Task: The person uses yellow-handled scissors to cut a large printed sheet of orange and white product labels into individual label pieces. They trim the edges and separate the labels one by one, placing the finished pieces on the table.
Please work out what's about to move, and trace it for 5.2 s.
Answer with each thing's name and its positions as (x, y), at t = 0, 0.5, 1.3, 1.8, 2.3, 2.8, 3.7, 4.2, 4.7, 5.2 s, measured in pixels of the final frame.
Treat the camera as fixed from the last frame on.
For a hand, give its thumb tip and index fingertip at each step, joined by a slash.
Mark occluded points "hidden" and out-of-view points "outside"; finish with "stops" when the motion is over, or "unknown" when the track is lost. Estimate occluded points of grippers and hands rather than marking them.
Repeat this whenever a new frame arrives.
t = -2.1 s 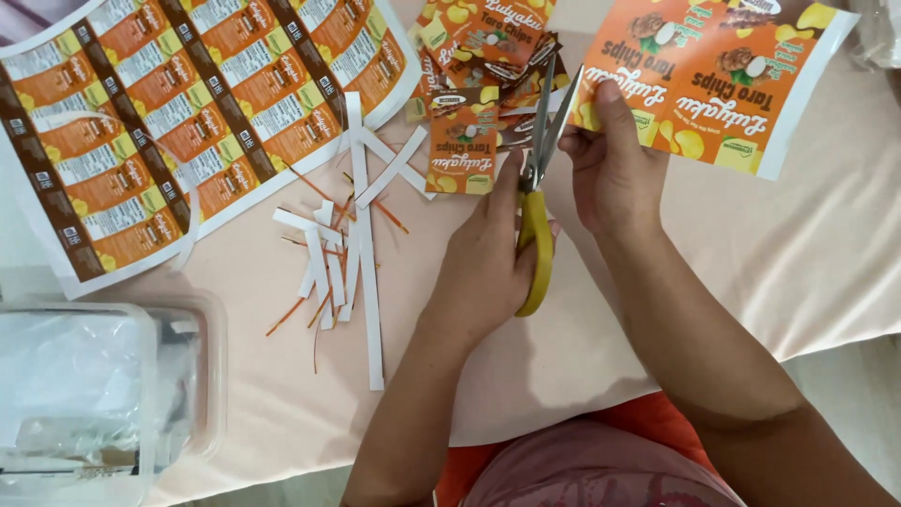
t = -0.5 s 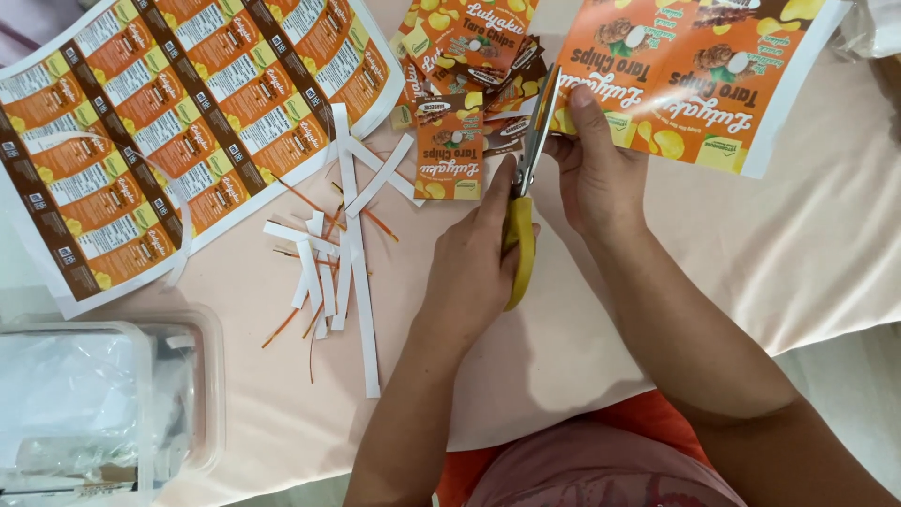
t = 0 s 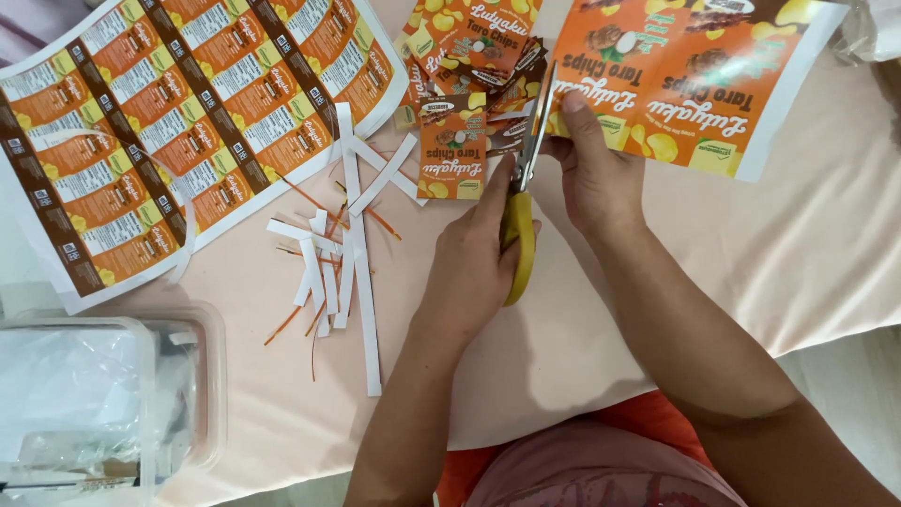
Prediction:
yellow-handled scissors: (520, 190) (511, 183) (498, 176) (499, 176) (486, 174) (476, 169) (346, 160) (354, 181) (488, 173) (515, 193)
orange taro chips label piece: (676, 79) (656, 88) (626, 97) (629, 96) (606, 111) (586, 119) (481, 101) (477, 104) (623, 23) (581, 39)
left hand: (524, 234)/(507, 156) (519, 227)/(494, 146) (518, 218)/(480, 143) (518, 218)/(483, 144) (511, 211)/(469, 138) (501, 205)/(454, 140) (382, 164)/(387, 166) (412, 168)/(374, 157) (525, 203)/(502, 162) (539, 228)/(495, 146)
right hand: (569, 96)/(557, 95) (550, 110)/(540, 100) (517, 128)/(521, 151) (521, 125)/(519, 135) (499, 141)/(504, 158) (490, 153)/(501, 178) (535, 141)/(549, 101) (542, 111)/(572, 70) (609, 73)/(678, 4) (570, 98)/(646, 15)

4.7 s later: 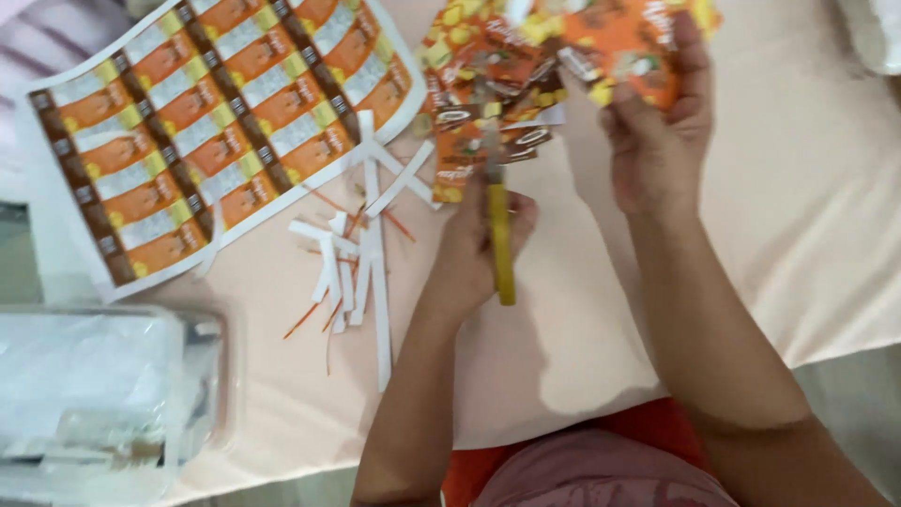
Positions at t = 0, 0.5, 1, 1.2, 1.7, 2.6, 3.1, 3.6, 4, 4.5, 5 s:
yellow-handled scissors: (496, 180) (521, 199) (521, 199) (519, 199) (516, 198) (518, 199) (520, 196) (509, 189) (511, 189) (499, 191) (501, 194)
orange taro chips label piece: (626, 39) (585, 55) (552, 63) (557, 68) (556, 70) (561, 67) (566, 66) (541, 84) (542, 85) (524, 112) (542, 111)
left hand: (531, 209)/(509, 170) (543, 233)/(503, 154) (542, 230)/(502, 162) (540, 232)/(503, 161) (541, 232)/(503, 160) (537, 231)/(506, 159) (538, 229)/(512, 163) (536, 222)/(500, 161) (537, 223)/(501, 164) (524, 217)/(505, 182) (522, 215)/(506, 217)
right hand: (612, 86)/(679, 22) (574, 110)/(647, 33) (551, 129)/(621, 40) (560, 128)/(621, 41) (560, 129)/(623, 39) (561, 126)/(626, 40) (564, 121)/(631, 34) (538, 148)/(590, 56) (536, 144)/(589, 56) (511, 167)/(543, 81) (510, 168)/(540, 86)

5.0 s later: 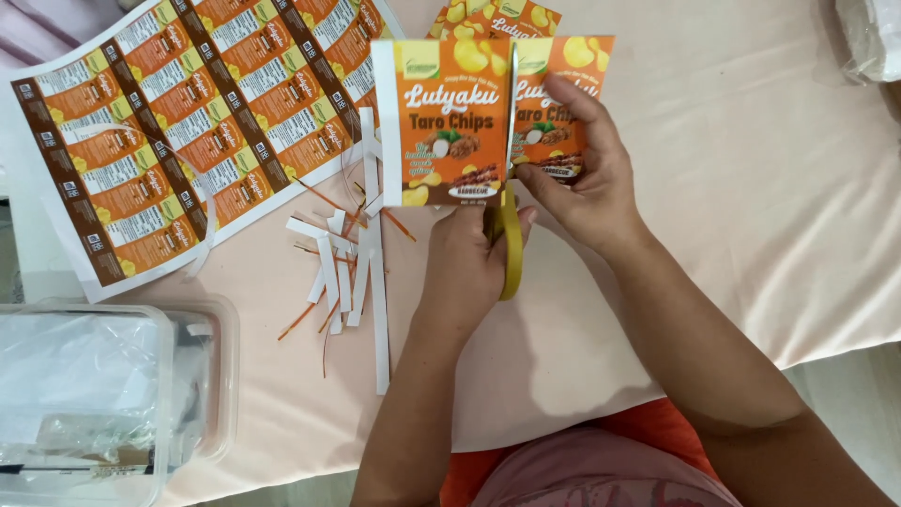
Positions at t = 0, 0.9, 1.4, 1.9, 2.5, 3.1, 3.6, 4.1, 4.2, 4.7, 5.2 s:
yellow-handled scissors: (508, 193) (438, 169) (393, 161) (452, 167) (540, 198) (538, 197) (538, 197) (541, 199) (540, 199) (523, 190) (526, 190)
orange taro chips label piece: (552, 110) (517, 134) (491, 180) (571, 154) (666, 98) (659, 99) (658, 100) (660, 98) (658, 99) (616, 118) (618, 116)
orange taro chips label with white margin: (443, 123) (453, 176) (457, 202) stops
left hand: (530, 214)/(512, 217) (486, 195)/(438, 138) (432, 181)/(380, 141) (497, 189)/(441, 138) (549, 238)/(523, 161) (555, 232)/(522, 161) (553, 233)/(525, 161) (554, 233)/(533, 164) (556, 233)/(534, 165) (545, 223)/(512, 156) (546, 224)/(519, 157)
right hand: (518, 166)/(551, 84) (523, 180)/(552, 68) (523, 197)/(516, 106) (512, 169)/(518, 155) (594, 107)/(598, 79) (588, 110)/(593, 84) (588, 109)/(595, 83) (588, 107)/(593, 85) (586, 107)/(593, 82) (552, 131)/(554, 118) (554, 128)/(557, 112)

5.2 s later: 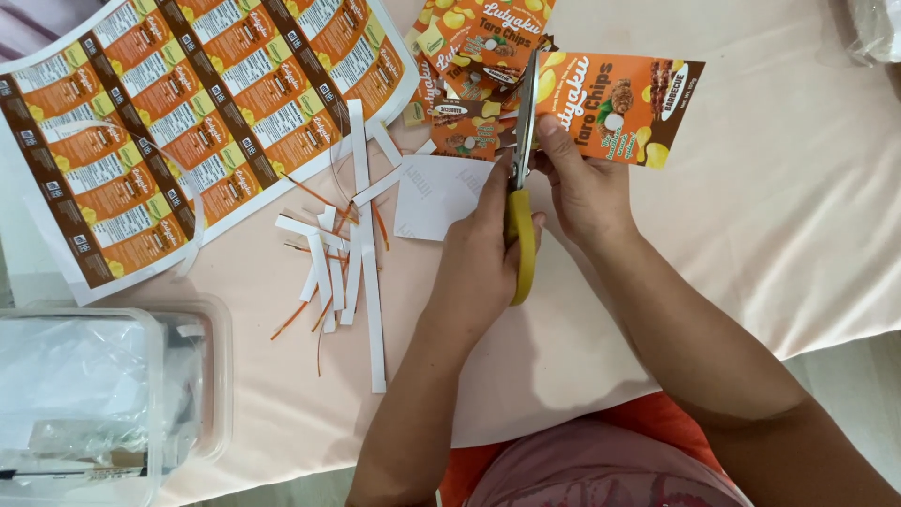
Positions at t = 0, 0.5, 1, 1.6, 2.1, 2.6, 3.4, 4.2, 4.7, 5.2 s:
yellow-handled scissors: (518, 186) (382, 156) (307, 176) (353, 161) (360, 171) (379, 152) (541, 195) stops
orange taro chips label piece: (611, 108) (538, 95) (513, 65) stops
orange taro chips label with white margin: (439, 197) (439, 197) (439, 212) (466, 161) (455, 131) (498, 201) (652, 58) (645, 61) (651, 56) (653, 53)
left hand: (539, 220)/(511, 152) (416, 162)/(407, 141) (338, 169)/(316, 144) (414, 168)/(368, 134) (422, 176)/(366, 144) (432, 174)/(381, 133) (567, 231)/(522, 159) (562, 231)/(518, 158) (561, 229)/(523, 159) (548, 234)/(527, 161)
right hand: (546, 121)/(549, 104) (504, 100)/(496, 118) (463, 237)/(463, 153) (520, 144)/(520, 161) (539, 153)/(550, 72) (507, 229)/(506, 196) (605, 95)/(618, 73) (601, 94)/(592, 83) (602, 94)/(598, 76) (602, 93)/(610, 69)

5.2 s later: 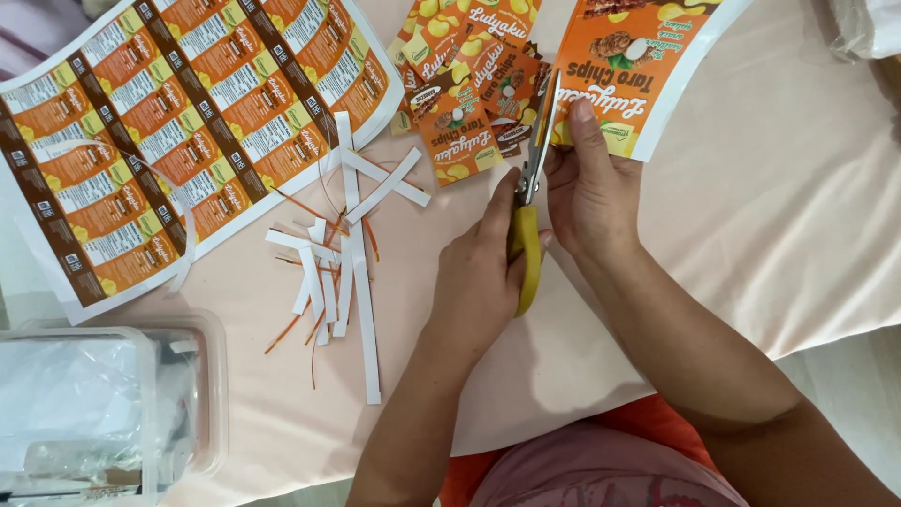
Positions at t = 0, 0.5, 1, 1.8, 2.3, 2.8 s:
yellow-handled scissors: (525, 203) (507, 194) (508, 196) (493, 193) (478, 188) (472, 186)
orange taro chips label with white margin: (624, 70) (591, 82) (591, 82) (555, 96) (526, 109) (515, 117)
left hand: (536, 244)/(512, 172) (531, 233)/(489, 163) (535, 233)/(496, 165) (524, 228)/(479, 162) (513, 222)/(459, 159) (505, 219)/(451, 159)
right hand: (582, 104)/(591, 80) (545, 123)/(547, 110) (543, 126)/(552, 106) (516, 136)/(520, 112) (488, 150)/(497, 131) (478, 158)/(485, 141)

